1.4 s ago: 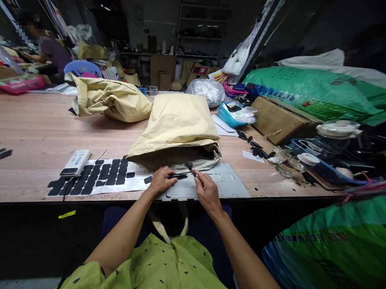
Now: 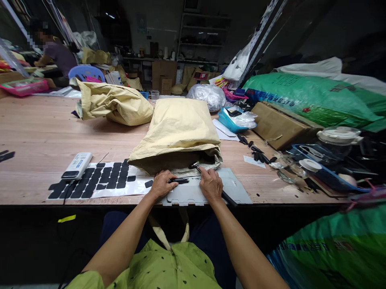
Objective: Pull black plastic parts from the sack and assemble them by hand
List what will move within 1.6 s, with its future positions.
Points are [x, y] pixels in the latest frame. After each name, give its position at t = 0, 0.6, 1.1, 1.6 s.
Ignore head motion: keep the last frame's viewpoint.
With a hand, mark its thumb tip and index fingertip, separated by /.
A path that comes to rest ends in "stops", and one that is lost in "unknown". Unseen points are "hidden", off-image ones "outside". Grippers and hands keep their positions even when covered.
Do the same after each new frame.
left hand: [177, 183]/[178, 178] [173, 228]/[177, 221] unknown

